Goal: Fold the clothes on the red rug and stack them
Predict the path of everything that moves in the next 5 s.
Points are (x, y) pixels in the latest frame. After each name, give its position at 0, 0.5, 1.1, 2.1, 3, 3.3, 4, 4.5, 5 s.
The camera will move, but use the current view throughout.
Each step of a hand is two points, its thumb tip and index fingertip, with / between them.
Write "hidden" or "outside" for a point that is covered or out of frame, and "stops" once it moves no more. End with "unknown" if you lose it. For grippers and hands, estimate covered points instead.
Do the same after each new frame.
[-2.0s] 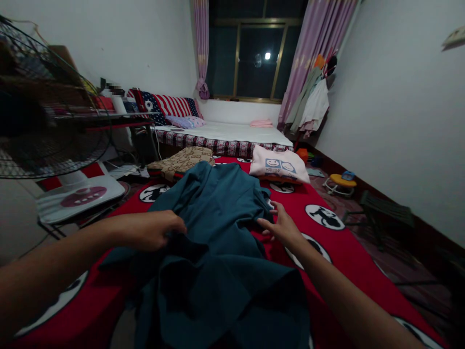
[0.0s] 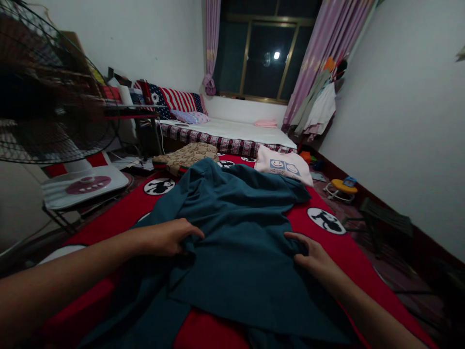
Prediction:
dark teal garment: (232, 242) (230, 247) (235, 234) (227, 239) (236, 241) (233, 238) (218, 241) stops
left hand: (185, 255)/(205, 239) (162, 315)/(184, 304) (230, 206)/(229, 192) (220, 197)/(222, 190) (219, 199)/(222, 188) (220, 198)/(223, 191) (173, 226)/(191, 227) (135, 200)/(140, 197) (184, 197)/(180, 199)
right hand: (297, 257)/(282, 232) (312, 278)/(300, 273) (278, 197)/(279, 190) (243, 221)/(237, 206) (316, 192)/(320, 194) (279, 199)/(284, 201) (237, 209)/(241, 199) (238, 210)/(241, 200) (243, 206)/(241, 202)

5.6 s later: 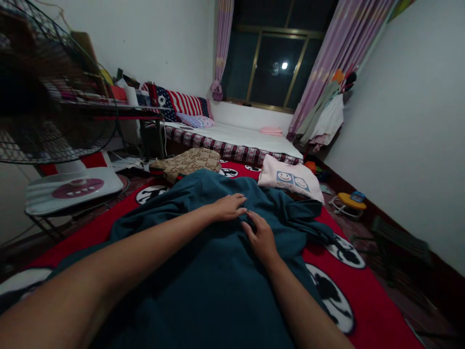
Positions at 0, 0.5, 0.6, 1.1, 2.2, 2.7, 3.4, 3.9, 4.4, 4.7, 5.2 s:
dark teal garment: (218, 262) (232, 258) (231, 257) (226, 273) (219, 276) (214, 279) (216, 285) (212, 279) (237, 273) (234, 281) (238, 281)
left hand: (246, 209)/(247, 199) (243, 193)/(241, 187) (240, 190)/(239, 185) (244, 221)/(246, 210) unknown
right hand: (245, 223)/(245, 213) (262, 211)/(265, 202) (265, 209)/(269, 201) (258, 213)/(263, 205) (243, 227)/(247, 216) (242, 229)/(232, 222) (226, 232)/(218, 222) (240, 199)/(237, 191) (265, 212)/(262, 201) (261, 212)/(260, 200) (279, 222)/(282, 202)

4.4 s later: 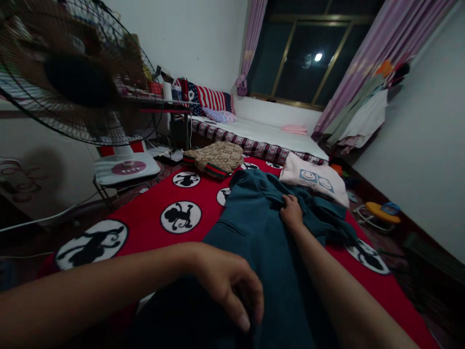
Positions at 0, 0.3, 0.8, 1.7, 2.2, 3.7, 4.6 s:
dark teal garment: (258, 252) (254, 258) (255, 262) (253, 240) (248, 234) (250, 214) (247, 209)
left hand: (247, 334)/(260, 326) (250, 249)/(263, 241) unknown
right hand: (285, 206)/(282, 196) (281, 206)/(281, 195) (299, 216)/(304, 198) (291, 203)/(310, 197) unknown

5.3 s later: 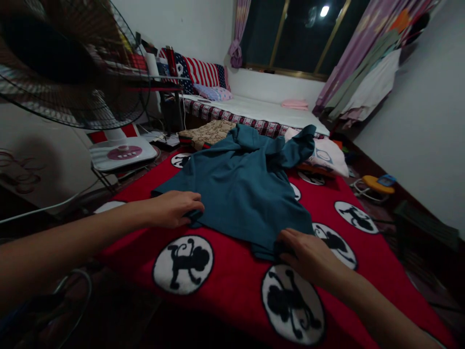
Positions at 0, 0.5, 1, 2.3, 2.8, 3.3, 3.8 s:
dark teal garment: (243, 189) (247, 178) (243, 176) (249, 178) (247, 178) (252, 173) (247, 177)
left hand: (190, 220)/(203, 216) (214, 167)/(218, 161) (198, 223)/(214, 214) (247, 226)/(246, 199) (231, 211)/(235, 212) (238, 179)/(238, 181) (241, 209)/(246, 208)
right hand: (287, 252)/(279, 247) (277, 190)/(282, 170) (267, 228)/(260, 226) (297, 184)/(293, 198) (292, 215)/(281, 194) (247, 217)/(245, 219) (220, 254)/(225, 254)

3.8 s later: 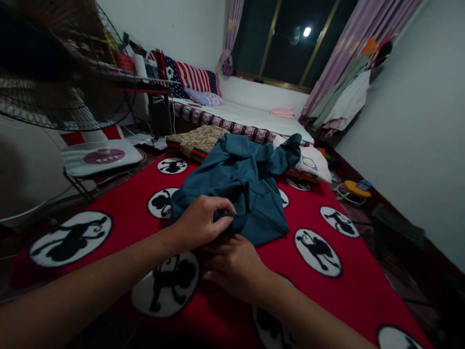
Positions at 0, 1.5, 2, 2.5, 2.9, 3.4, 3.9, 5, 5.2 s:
dark teal garment: (236, 184) (231, 208) (235, 204) (230, 227) (235, 219) (237, 219) (236, 224) (230, 209) (228, 206)
left hand: (229, 218)/(235, 217) (161, 201)/(163, 194) (191, 196)/(204, 184) (168, 217)/(193, 210) (212, 193)/(213, 191) (244, 199)/(246, 189) (246, 200)/(248, 192) (242, 179)/(241, 164) (236, 161)/(237, 160)
right hand: (207, 267)/(212, 266) (304, 230)/(299, 228) (273, 222)/(266, 205) (297, 254)/(278, 229) (279, 225)/(272, 221) (277, 180)/(269, 171) (295, 180)/(294, 180) (251, 182)/(254, 176) (251, 182)/(254, 177)

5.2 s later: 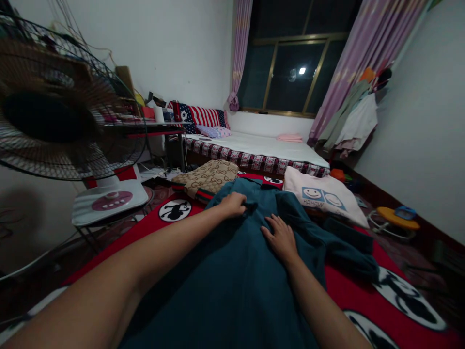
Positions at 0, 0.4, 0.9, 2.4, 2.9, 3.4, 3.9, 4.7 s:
dark teal garment: (236, 264) (232, 256) (239, 262) (232, 260) (232, 286) (226, 301) (264, 302) (259, 269)
left hand: (244, 204)/(244, 201) (192, 177)/(191, 174) (262, 216)/(263, 205) (209, 173)/(206, 169) (218, 232)/(218, 207) (131, 327)/(147, 305) outside/(252, 321) (240, 232)/(234, 215)

